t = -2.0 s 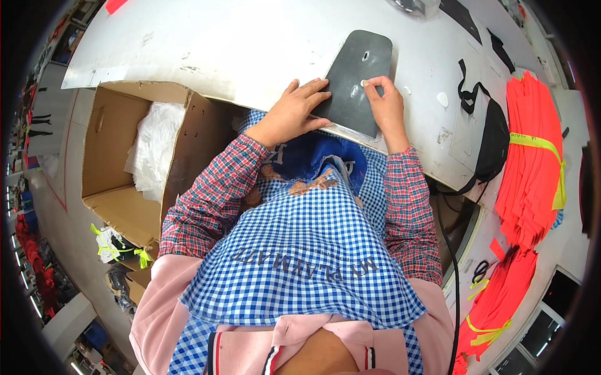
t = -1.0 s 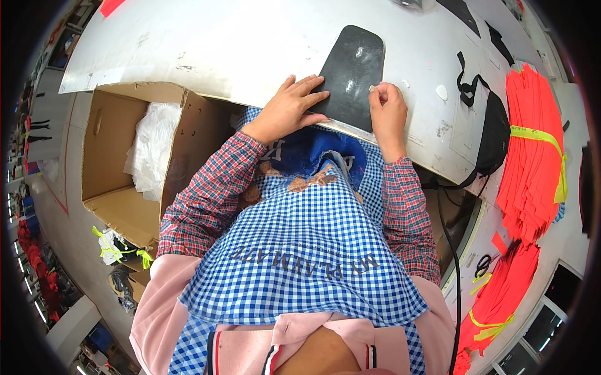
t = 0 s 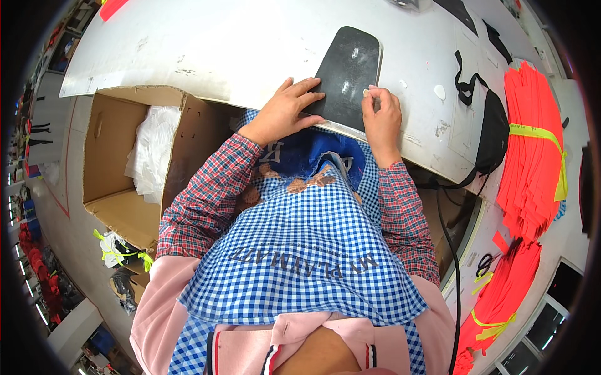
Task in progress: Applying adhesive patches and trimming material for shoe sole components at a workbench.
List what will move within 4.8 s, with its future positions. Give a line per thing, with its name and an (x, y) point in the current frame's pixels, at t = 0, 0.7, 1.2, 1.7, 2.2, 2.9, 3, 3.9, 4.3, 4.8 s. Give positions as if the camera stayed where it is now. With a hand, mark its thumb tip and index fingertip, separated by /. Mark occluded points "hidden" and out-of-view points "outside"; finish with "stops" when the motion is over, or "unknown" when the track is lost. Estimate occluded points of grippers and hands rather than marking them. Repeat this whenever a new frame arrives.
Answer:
small white chalk piece: (366, 92) (373, 90) (376, 89) (376, 89) (377, 88) (381, 87) (381, 87) (373, 94) (370, 93) (364, 96)
right hand: (366, 96)/(371, 93) (373, 92)/(375, 93) (376, 89)/(375, 92) (377, 88)/(376, 90) (379, 87)/(378, 88) (384, 87)/(381, 87) (384, 87)/(382, 87) (371, 94)/(374, 97) (370, 96)/(375, 96) (365, 99)/(369, 98)

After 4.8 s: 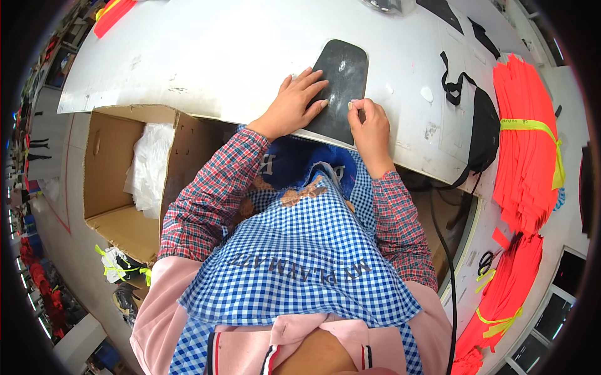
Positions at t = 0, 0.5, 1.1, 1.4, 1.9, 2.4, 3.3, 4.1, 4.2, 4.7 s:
small white chalk piece: (351, 105) (353, 97) (342, 100) (343, 96) (344, 90) (345, 68) (357, 75) (345, 66) stops
right hand: (353, 107)/(356, 106) (354, 100)/(357, 101) (346, 100)/(348, 98) (350, 93)/(356, 93) (345, 89)/(350, 93) (345, 62)/(351, 67) (358, 75)/(362, 78) (346, 64)/(349, 67) stops

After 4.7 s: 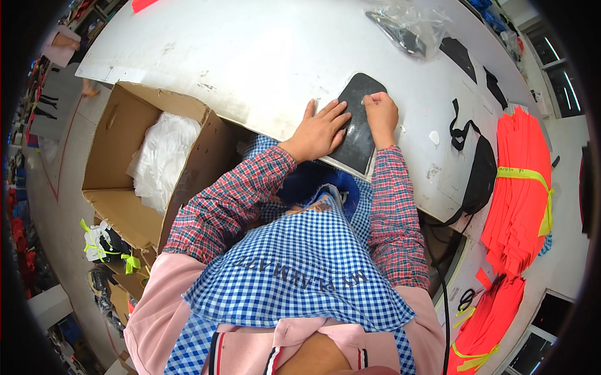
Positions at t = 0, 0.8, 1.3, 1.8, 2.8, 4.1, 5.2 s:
dark gray slotted template: (359, 121) (360, 116) (394, 125) (393, 158) (371, 144) (369, 140) (370, 133)
small white chalk piece: (363, 100) (376, 109) (410, 129) (401, 134) (380, 147) (382, 142) (382, 136)
translucent striped plastic sheet: hidden hidden (354, 120) (354, 120) (288, 93) (174, 156) (166, 160)
right hand: (365, 97)/(370, 101) (374, 111)/(376, 113) (411, 129)/(407, 128) (397, 153)/(391, 155) (382, 149)/(371, 142) (383, 142)/(373, 140) (387, 142)/(379, 139)

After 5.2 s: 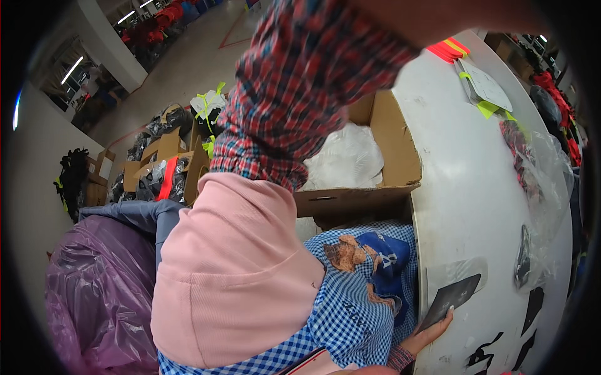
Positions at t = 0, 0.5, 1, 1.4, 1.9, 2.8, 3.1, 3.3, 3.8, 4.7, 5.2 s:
dark gray slotted template: (449, 299) (448, 300) (444, 297) (444, 301) (451, 307) (453, 287) stops
small white chalk piece: (452, 307) (451, 308) (448, 307) (448, 309) (457, 317) (458, 298) (460, 295) (458, 295) (454, 300) (451, 298) (456, 290)
right hand: (451, 314)/(447, 307) (453, 310)/(447, 304) (450, 308)/(445, 300) (450, 309)/(446, 301) (458, 318)/(455, 313) (459, 298)/(457, 299) (460, 295)/(459, 297) (459, 295)/(458, 297) (455, 300)/(454, 301) (452, 299)/(455, 297) (458, 292)/(456, 291)

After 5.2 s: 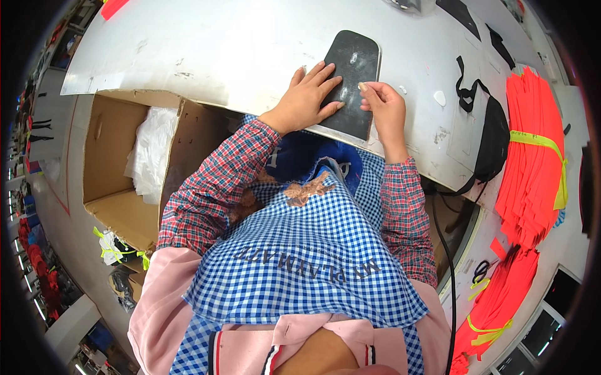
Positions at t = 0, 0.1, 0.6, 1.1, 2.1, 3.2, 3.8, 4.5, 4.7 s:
dark gray slotted template: (350, 83) (350, 83) (350, 82) (349, 83) hidden (351, 80) (420, 101) (363, 113) (376, 105)
small white chalk piece: (361, 86) (357, 87) (350, 88) (349, 90) (358, 57) (359, 82) hidden hidden hidden
right hand: (363, 86)/(362, 86) (360, 86)/(358, 87) (350, 88)/(353, 92) (349, 89)/(354, 92) (359, 54)/(362, 62) (363, 81)/(366, 82) (426, 108)/(421, 106) (380, 113)/(370, 109) (389, 113)/(379, 110)

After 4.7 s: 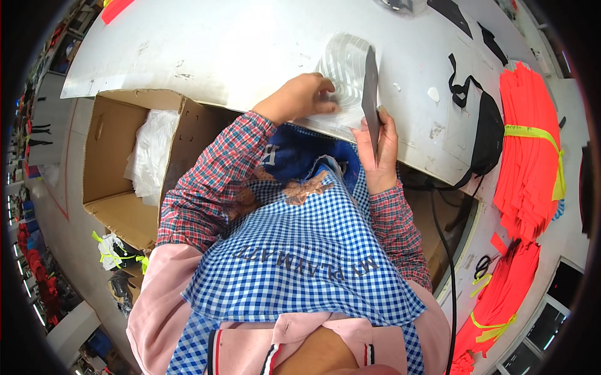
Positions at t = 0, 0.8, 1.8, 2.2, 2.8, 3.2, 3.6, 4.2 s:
dark gray slotted template: (371, 103) (370, 96) (374, 91) (367, 102) (343, 81) stops
small white chalk piece: hidden hidden hidden (383, 107) (350, 83) (365, 90) stops
translucent striped plastic sheet: (342, 80) (89, 76) (167, 146) (156, 151) (156, 151) hidden hidden hidden
left hand: (331, 107)/(331, 92) (82, 123)/(81, 119) (171, 169)/(162, 159) (149, 106)/(147, 89) (320, 128)/(322, 103) (315, 126)/(321, 107) (319, 125)/(320, 101) (329, 107)/(327, 81)
right hand: (384, 110)/(374, 107) (379, 111)/(372, 108) (382, 108)/(373, 107) (386, 106)/(377, 101) (352, 83)/(355, 86) (367, 89)/(370, 89) (368, 93)/(370, 95) (369, 93)/(370, 94)

